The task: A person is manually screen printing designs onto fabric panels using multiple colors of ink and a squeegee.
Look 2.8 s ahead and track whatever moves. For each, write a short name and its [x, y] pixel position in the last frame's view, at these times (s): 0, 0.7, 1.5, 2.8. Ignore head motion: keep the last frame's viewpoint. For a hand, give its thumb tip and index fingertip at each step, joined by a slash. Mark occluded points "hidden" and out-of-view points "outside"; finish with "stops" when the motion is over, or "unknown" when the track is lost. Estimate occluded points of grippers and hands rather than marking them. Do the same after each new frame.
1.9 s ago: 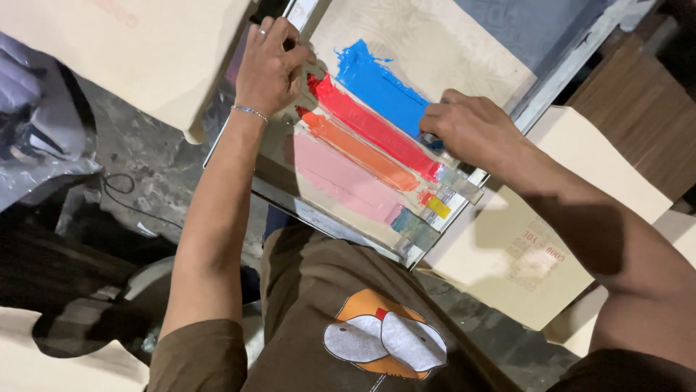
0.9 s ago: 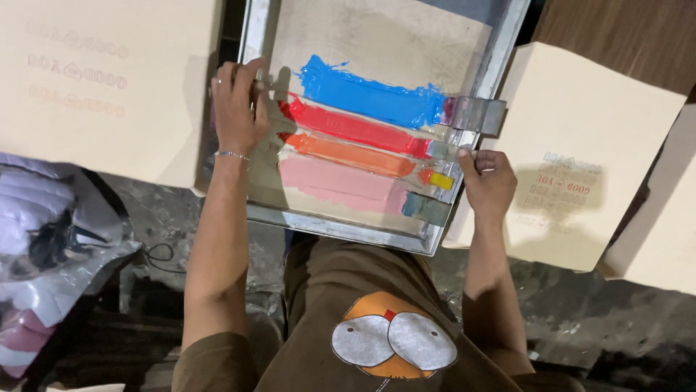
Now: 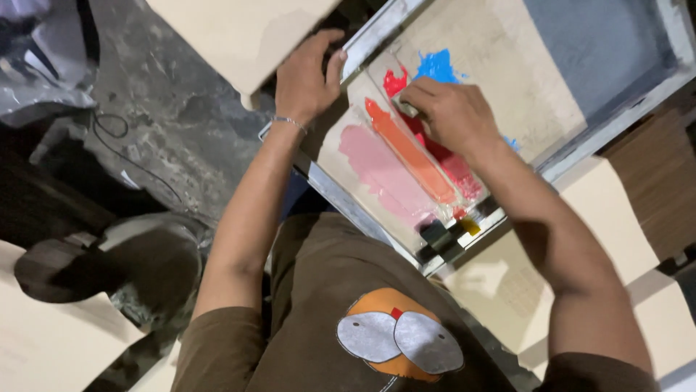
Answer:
narrow gray-green squeegee: [408, 108] [472, 181] [463, 168] [471, 179]
left hand: [340, 52]/[340, 32] [342, 52]/[346, 35] [348, 49]/[344, 40] [360, 49]/[354, 27]
right hand: [430, 104]/[405, 100] [494, 185]/[474, 182] [500, 177]/[470, 173] [506, 189]/[487, 182]

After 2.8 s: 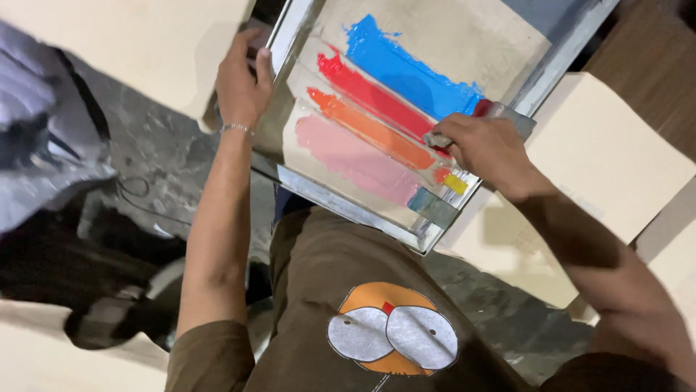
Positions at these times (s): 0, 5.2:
narrow gray-green squeegee: [437, 140] [470, 168]
small yellow squeegee: [455, 183] [385, 145]
right hand: [464, 139]/[442, 138] [376, 149]/[377, 146]

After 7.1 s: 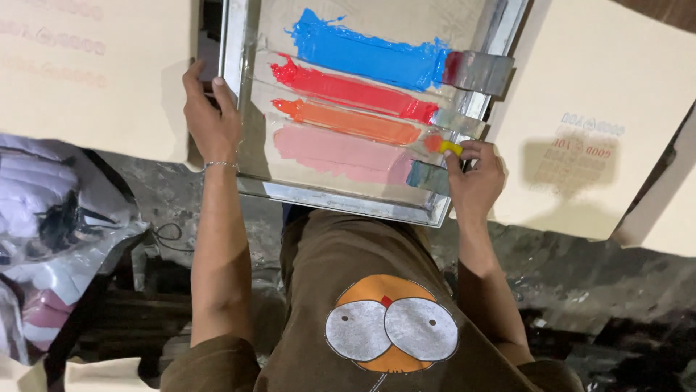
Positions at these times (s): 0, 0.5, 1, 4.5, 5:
gray squeegee with teal blade: [428, 176] [432, 178] [430, 170] [368, 180] [405, 177]
right hand: [449, 152]/[462, 149] [428, 182]/[455, 171] [418, 169]/[436, 187] [373, 179]/[362, 185] [407, 181]/[398, 175]

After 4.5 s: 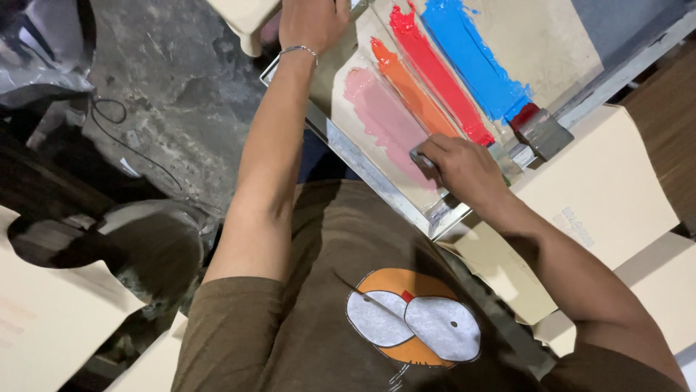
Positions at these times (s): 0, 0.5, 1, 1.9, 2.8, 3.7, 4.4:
small yellow squeegee: [495, 161] [495, 161] [495, 161] [495, 161] [510, 151] [473, 78] hidden
gray squeegee with teal blade: [422, 159] [466, 172] [481, 183] [484, 197] [476, 168] hidden hidden
right hand: [434, 159]/[422, 159] [467, 177]/[464, 166] [487, 186]/[491, 189] [487, 193]/[501, 207] [502, 155]/[512, 159] [489, 100]/[469, 64] unknown

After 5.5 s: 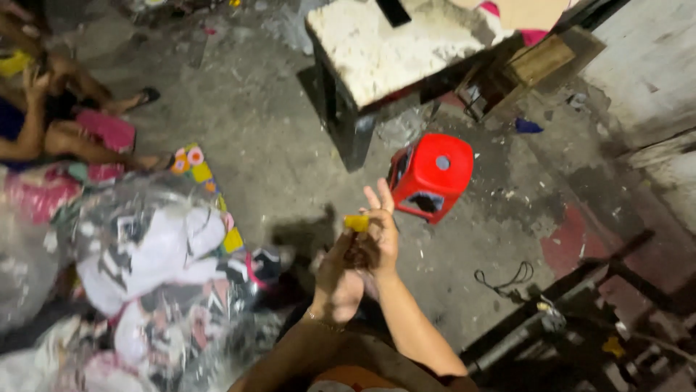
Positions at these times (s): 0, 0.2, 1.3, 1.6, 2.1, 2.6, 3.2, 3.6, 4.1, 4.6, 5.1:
small yellow squeegee: [357, 223] [295, 120] outside outside outside outside outside outside outside stops
small pale gray rag: hidden hidden hidden hidden hidden [229, 6] outside stops
left hand: [347, 235]/[358, 229] [285, 124]/[286, 145] outside outside outside outside outside outside outside stops
right hand: [363, 237]/[365, 220] [308, 135]/[317, 115] outside outside [252, 1]/outside [232, 5]/[233, 6] outside outside outside outside outside

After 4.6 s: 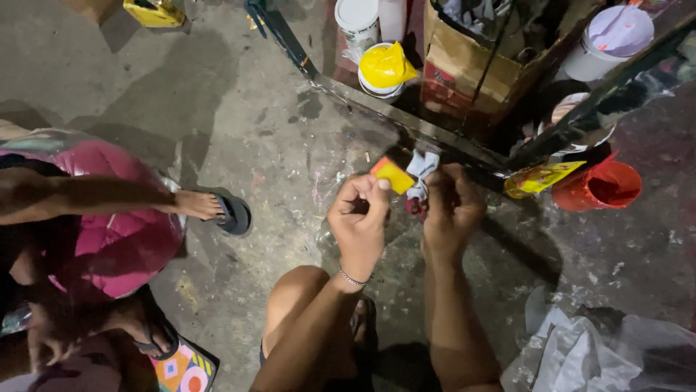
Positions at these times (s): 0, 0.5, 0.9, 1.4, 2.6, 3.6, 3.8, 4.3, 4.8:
small yellow squeegee: [393, 175] [389, 171] [394, 178] [392, 182] [445, 191] hidden hidden hidden hidden
small pale gray rag: [421, 172] [407, 177] [420, 167] [440, 165] hidden hidden hidden hidden hidden
left hand: [385, 177]/[380, 202] [390, 180]/[379, 202] [391, 193]/[380, 201] [386, 198]/[383, 193] [439, 192]/[438, 209] unknown
right hand: [429, 172]/[429, 178] [411, 177]/[411, 179] [420, 184]/[419, 181] [423, 193]/[414, 183] [506, 267]/[502, 261] unknown

